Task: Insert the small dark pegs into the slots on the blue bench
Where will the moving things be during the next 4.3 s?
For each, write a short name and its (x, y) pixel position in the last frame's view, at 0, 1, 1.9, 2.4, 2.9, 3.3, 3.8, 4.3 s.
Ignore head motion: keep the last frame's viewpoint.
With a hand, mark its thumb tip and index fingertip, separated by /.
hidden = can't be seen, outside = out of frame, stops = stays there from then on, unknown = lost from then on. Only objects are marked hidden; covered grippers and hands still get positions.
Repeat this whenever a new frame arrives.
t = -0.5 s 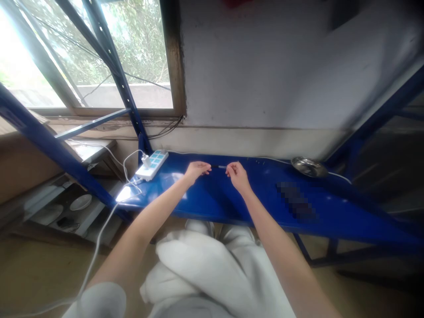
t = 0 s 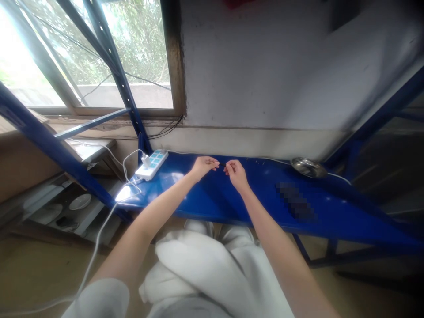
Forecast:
small gray screwdriver: (225, 167) (237, 176) (237, 177) (238, 177) (240, 178) (239, 179) hidden hidden
small dark peg: hidden (232, 168) (232, 168) (232, 168) (232, 169) (232, 169) (217, 176) (211, 177)
left hand: (221, 164)/(218, 164) (208, 167)/(210, 168) (208, 169)/(211, 168) (212, 168)/(215, 162) (226, 178)/(235, 166) (230, 173)/(232, 172) (219, 177)/(218, 176) (210, 177)/(210, 176)
right hand: (227, 164)/(227, 166) (237, 179)/(233, 175) (237, 180)/(234, 177) (238, 180)/(235, 177) (241, 181)/(238, 177) (241, 181)/(239, 176) (232, 178)/(235, 173) (233, 175)/(232, 174)

